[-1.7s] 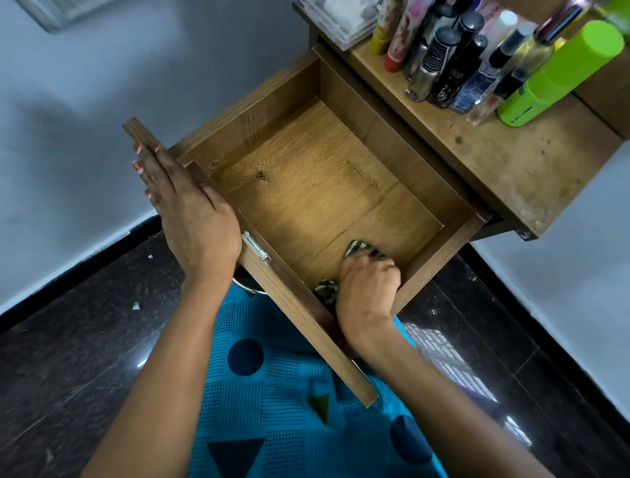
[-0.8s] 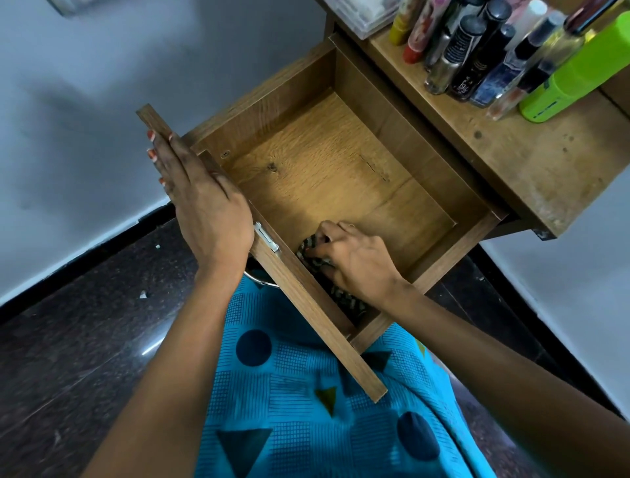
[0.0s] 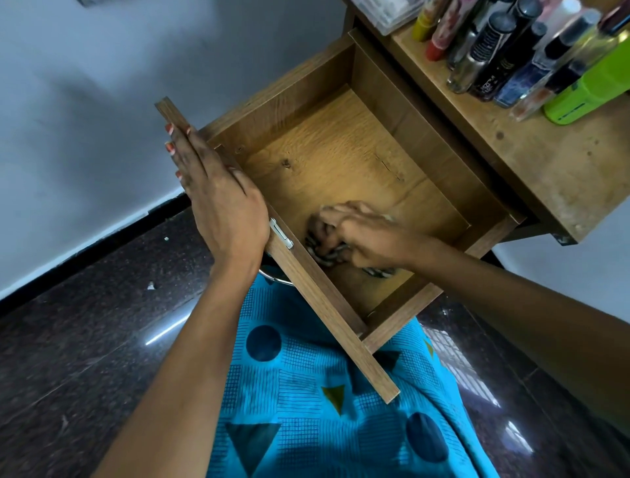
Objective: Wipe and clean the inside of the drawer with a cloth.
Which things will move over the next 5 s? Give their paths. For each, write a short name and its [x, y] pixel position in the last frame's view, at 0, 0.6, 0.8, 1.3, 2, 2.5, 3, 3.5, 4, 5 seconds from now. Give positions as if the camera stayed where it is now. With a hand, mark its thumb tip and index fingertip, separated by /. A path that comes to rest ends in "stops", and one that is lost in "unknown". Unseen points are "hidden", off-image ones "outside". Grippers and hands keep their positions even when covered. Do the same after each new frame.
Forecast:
checkered cloth: [330, 250] [378, 269] [399, 256] [380, 275] [379, 270] [419, 235] [395, 248] [360, 184] [268, 176] [258, 167]
right hand: [347, 253]/[323, 249] [379, 289]/[359, 299] [405, 268]/[384, 280] [376, 286]/[348, 287] [377, 280]/[353, 287] [426, 241]/[417, 258] [366, 279]/[343, 276] [349, 203]/[349, 174] [247, 157]/[240, 152] [245, 149]/[237, 132]

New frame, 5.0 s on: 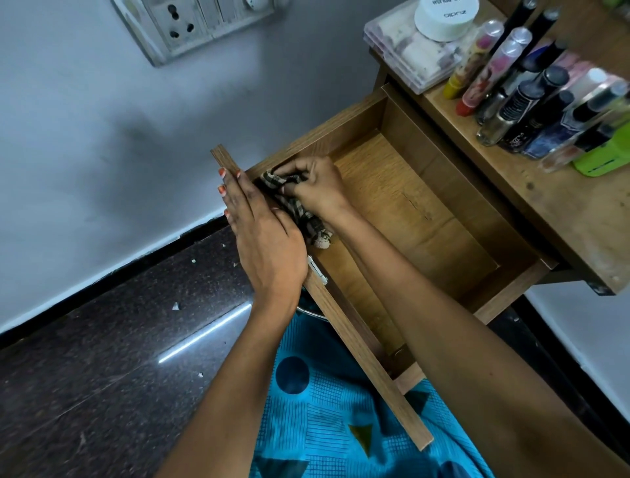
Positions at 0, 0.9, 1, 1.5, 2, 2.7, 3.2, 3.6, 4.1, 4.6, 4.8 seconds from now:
checkered cloth: [295, 205] [304, 222] [316, 240] [311, 236] [336, 276] [343, 290] [398, 344] [404, 330] [405, 338] [422, 321] [426, 328]
right hand: [285, 189]/[278, 173] [293, 210]/[283, 191] [305, 225]/[295, 204] [293, 216]/[282, 201] [325, 258]/[314, 240] [328, 263]/[317, 252] [374, 321]/[380, 335] [396, 316]/[382, 317] [408, 332]/[409, 358] [401, 337]/[389, 336] [407, 339]/[382, 341]

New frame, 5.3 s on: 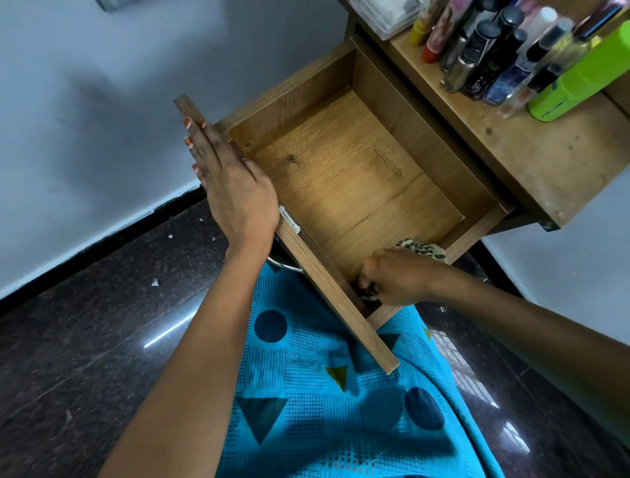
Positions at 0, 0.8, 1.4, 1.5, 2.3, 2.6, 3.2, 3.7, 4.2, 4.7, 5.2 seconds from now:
checkered cloth: [406, 260] [478, 215] [455, 234] [482, 215] [493, 210] [502, 209] [488, 195] [425, 131] [452, 170] [391, 90] [375, 62]
right hand: [372, 286]/[356, 281] [417, 231]/[419, 224] [395, 251]/[398, 237] [426, 223]/[427, 215] [428, 210]/[429, 214] [435, 207]/[436, 205] [417, 191]/[407, 184] [406, 157]/[382, 138] [441, 201]/[440, 200] [383, 127]/[371, 111] [356, 87]/[358, 77]

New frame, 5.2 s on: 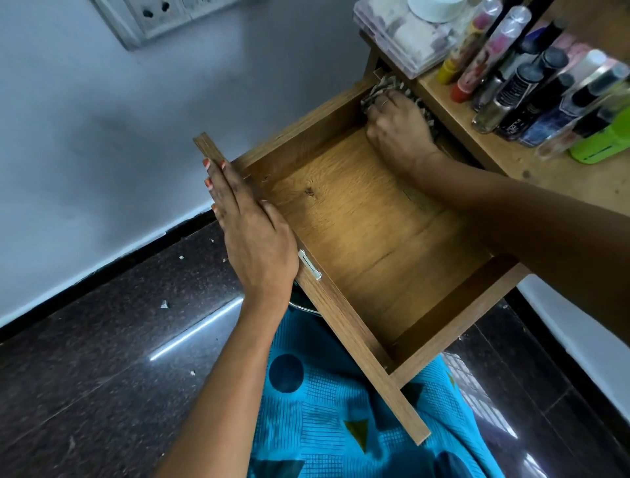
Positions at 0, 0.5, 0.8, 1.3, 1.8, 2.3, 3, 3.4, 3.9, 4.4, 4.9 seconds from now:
checkered cloth: [396, 97] [401, 109] [393, 92] [401, 111] [387, 148] [363, 128] [289, 171] [348, 140] [282, 173] [281, 173] [270, 183]
right hand: [377, 122]/[378, 110] [370, 132]/[369, 116] [378, 116]/[379, 99] [375, 133]/[371, 119] [359, 146]/[363, 117] [371, 110]/[390, 102] [292, 173]/[296, 159] [355, 130]/[369, 104] [290, 177]/[284, 157] [275, 177]/[271, 180] [271, 182]/[253, 172]

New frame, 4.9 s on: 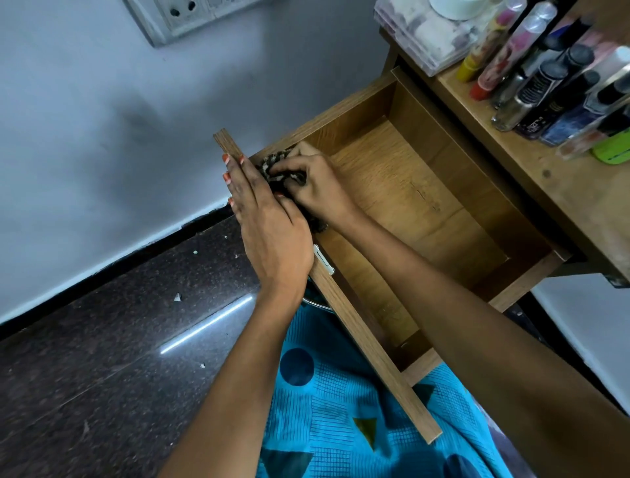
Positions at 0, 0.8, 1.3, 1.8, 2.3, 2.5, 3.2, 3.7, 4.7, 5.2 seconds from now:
checkered cloth: [285, 179] [295, 198] [336, 245] [329, 239] [365, 289] [354, 272] [400, 310] [408, 312] [479, 299] [434, 344]
right hand: [287, 179]/[269, 169] [287, 184]/[268, 176] [348, 250]/[317, 238] [347, 249]/[319, 241] [384, 304]/[356, 296] [356, 289]/[340, 274] [409, 327]/[384, 338] [423, 333]/[386, 346] [470, 319]/[468, 280] [425, 372]/[426, 323]

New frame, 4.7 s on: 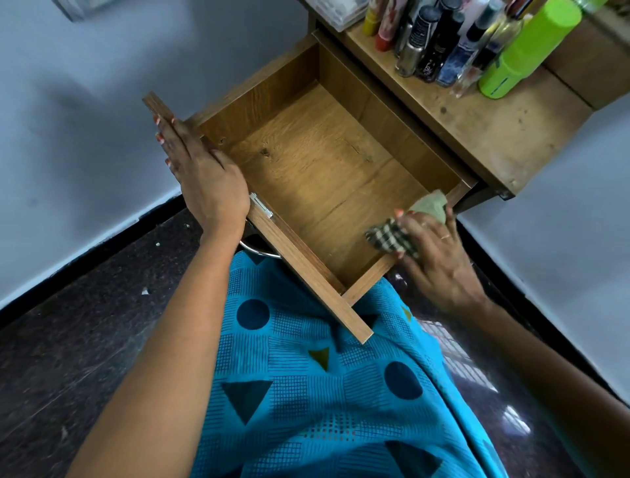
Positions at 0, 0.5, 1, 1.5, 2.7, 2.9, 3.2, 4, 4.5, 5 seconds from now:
checkered cloth: [404, 227] [368, 269] [443, 192] [425, 169] [300, 62] [297, 63] [251, 92] [218, 127] [224, 126] [260, 120]
right hand: [397, 244]/[396, 214] [361, 293]/[362, 254] [428, 205]/[452, 180] [413, 174]/[433, 152] [302, 44]/[310, 28] [300, 43]/[304, 37] [250, 86]/[244, 72] [212, 108]/[201, 98] [218, 108]/[203, 93] [252, 91]/[244, 77]

